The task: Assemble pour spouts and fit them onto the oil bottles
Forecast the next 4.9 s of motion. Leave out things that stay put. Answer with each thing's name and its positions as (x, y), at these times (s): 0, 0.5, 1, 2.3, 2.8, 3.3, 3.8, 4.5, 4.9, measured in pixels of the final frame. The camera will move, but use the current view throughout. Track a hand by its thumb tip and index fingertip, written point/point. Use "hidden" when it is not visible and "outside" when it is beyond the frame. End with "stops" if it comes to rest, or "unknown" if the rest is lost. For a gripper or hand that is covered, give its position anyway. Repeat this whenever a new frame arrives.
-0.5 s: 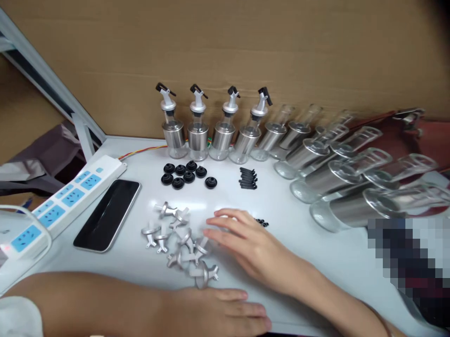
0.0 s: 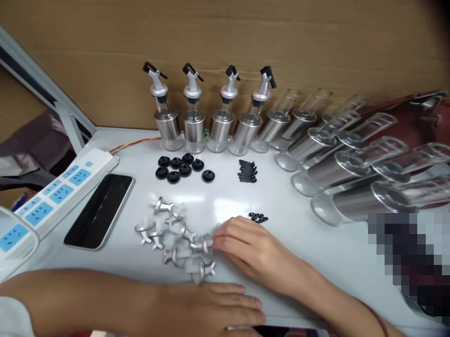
silver pour spout body: (202, 271) (233, 236) (217, 248) (234, 264) (232, 261) (227, 257) (222, 258) (236, 286) (238, 286)
black plastic lever: (247, 181) (247, 181) (247, 181) (247, 181) (248, 182) (250, 195) (238, 234) (223, 240) (219, 238)
left hand: outside (231, 307)/(227, 254) (228, 279)/(230, 249) (237, 287)/(249, 274) (234, 285)/(248, 268) (228, 277)/(241, 262) (224, 280)/(233, 261) (240, 325)/(259, 294) (244, 327)/(261, 300)
right hand: (221, 245)/(212, 250) (250, 277)/(232, 288) (229, 281)/(221, 289) (261, 192)/(254, 181) (258, 192)/(252, 184) (259, 198)/(253, 196) (247, 230)/(238, 234) (235, 236)/(228, 241) (225, 248)/(230, 251)

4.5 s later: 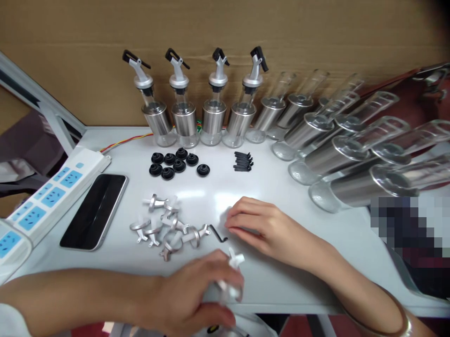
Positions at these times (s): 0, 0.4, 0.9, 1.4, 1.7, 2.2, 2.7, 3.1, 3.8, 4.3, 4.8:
silver pour spout body: (231, 279) (233, 279) (225, 279) (232, 283) (231, 279) (232, 275) (225, 267) (224, 266) (234, 285) (235, 282) (232, 267)
black plastic lever: (218, 234) (216, 232) (249, 253) (249, 264) (241, 254) (227, 237) (242, 254) (242, 253) (257, 180) (248, 180) (242, 178)
left hand: (235, 317)/(253, 287) (239, 319)/(255, 293) (233, 317)/(249, 288) outside/(249, 300) (237, 330)/(246, 291) (237, 319)/(248, 288) (228, 297)/(228, 260) (229, 298)/(223, 268) (245, 336)/(254, 286) (239, 317)/(236, 288) (232, 295)/(235, 271)
right hand: (230, 230)/(223, 234) (222, 241)/(227, 243) (267, 258)/(266, 262) (264, 270)/(255, 276) (242, 253)/(238, 267) (233, 246)/(233, 256) (242, 251)/(250, 244) (238, 247)/(243, 240) (260, 181)/(258, 184) (258, 182)/(252, 178) (251, 188)/(243, 182)

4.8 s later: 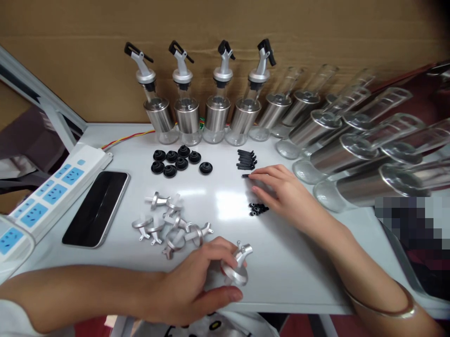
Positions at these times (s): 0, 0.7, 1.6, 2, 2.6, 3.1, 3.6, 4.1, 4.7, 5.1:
silver pour spout body: (236, 267) (229, 260) (230, 259) (228, 257) (224, 251) (225, 255) (227, 257) (228, 260) (227, 264) (226, 265)
small black nozzle tip: hidden (268, 207) (271, 220) (246, 234) (237, 231) (241, 237) (244, 239) (245, 242) (246, 249) (246, 251)
left hand: (236, 295)/(240, 272) (234, 285)/(240, 268) (231, 281)/(238, 267) (230, 278)/(237, 264) (225, 267)/(231, 258) (226, 273)/(234, 266) (227, 272)/(236, 267) (228, 276)/(236, 270) (229, 276)/(237, 272) (227, 279)/(237, 274)
right hand: (255, 186)/(246, 181) (278, 209)/(272, 213) (269, 225)/(274, 221) (245, 241)/(254, 238) (239, 225)/(235, 225) (241, 234)/(215, 236) (243, 234)/(225, 241) (243, 237)/(228, 244) (243, 243)/(229, 251) (241, 244)/(229, 253)

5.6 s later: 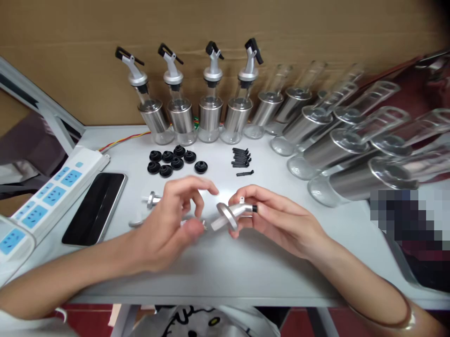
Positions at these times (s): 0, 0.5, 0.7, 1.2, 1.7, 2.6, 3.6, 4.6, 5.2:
silver pour spout body: (229, 215) (228, 221) (227, 220) (230, 213) (232, 196) (226, 220) (224, 219) (223, 216) (225, 226)
small black nozzle tip: (255, 209) (254, 212) (252, 213) (255, 207) (258, 197) hidden hidden hidden hidden
black ribbed rubber stopper: (201, 168) (199, 165) (198, 165) (196, 170) (207, 198) (212, 221) (209, 219) (209, 217) (212, 228)
left hand: (204, 215)/(214, 185) (187, 172)/(198, 168) (190, 169)/(198, 164) (186, 173)/(192, 176) (202, 197)/(186, 187) (201, 218)/(195, 215) (205, 228)/(204, 212) (203, 221)/(209, 211) (202, 232)/(217, 226)
right hand: (257, 206)/(239, 207) (257, 210)/(236, 207) (254, 209)/(235, 206) (256, 202)/(239, 199) (259, 194)/(244, 189) (234, 227)/(231, 226) (227, 229)/(231, 221) (229, 222)/(226, 215) (226, 228)/(227, 241)

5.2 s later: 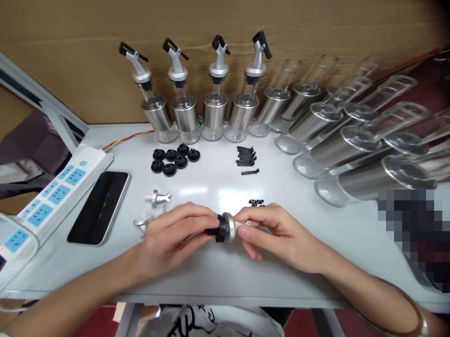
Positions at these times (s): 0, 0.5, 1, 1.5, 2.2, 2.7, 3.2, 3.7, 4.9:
silver pour spout body: (231, 227) (230, 232) (225, 236) (224, 237) (229, 224) (233, 221) (239, 215) hidden (228, 230)
black ribbed rubber stopper: (219, 228) (219, 234) (214, 236) (215, 237) (219, 226) (225, 232) (232, 223) (230, 225) (229, 243)
left hand: (208, 233)/(225, 227) (213, 238)/(230, 230) (218, 244)/(223, 234) (215, 241)/(218, 249) (210, 233)/(225, 221) (218, 239)/(236, 227) (217, 239)/(228, 226) (218, 233)/(230, 229) (215, 242)/(221, 239)
right hand: (233, 229)/(234, 242) (230, 234)/(229, 246) (231, 241)/(223, 238) (227, 238)/(241, 257) (227, 224)/(218, 223) (228, 241)/(215, 233) (228, 234)/(222, 217) (233, 227)/(223, 228) (229, 254)/(214, 239)

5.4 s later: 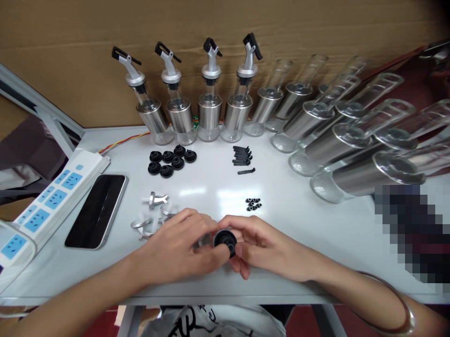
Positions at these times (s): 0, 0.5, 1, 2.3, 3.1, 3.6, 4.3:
silver pour spout body: (225, 231) hidden hidden (221, 230) (212, 220) stops
small black nozzle tip: hidden hidden hidden (213, 210) (206, 199) stops
black ribbed rubber stopper: (226, 243) (226, 247) (228, 250) (219, 245) (209, 235) (214, 230) (208, 231)
left hand: (213, 242)/(223, 244) (218, 252)/(224, 258) (220, 262)/(226, 263) (215, 243)/(224, 232) (207, 235)/(219, 223) (211, 232)/(220, 217) (204, 234)/(216, 222)
right hand: (229, 258)/(217, 245) (238, 260)/(217, 253) (238, 262)/(215, 257) (220, 248)/(228, 239) (228, 238)/(216, 224) (233, 234)/(212, 215) (238, 210)/(227, 206)

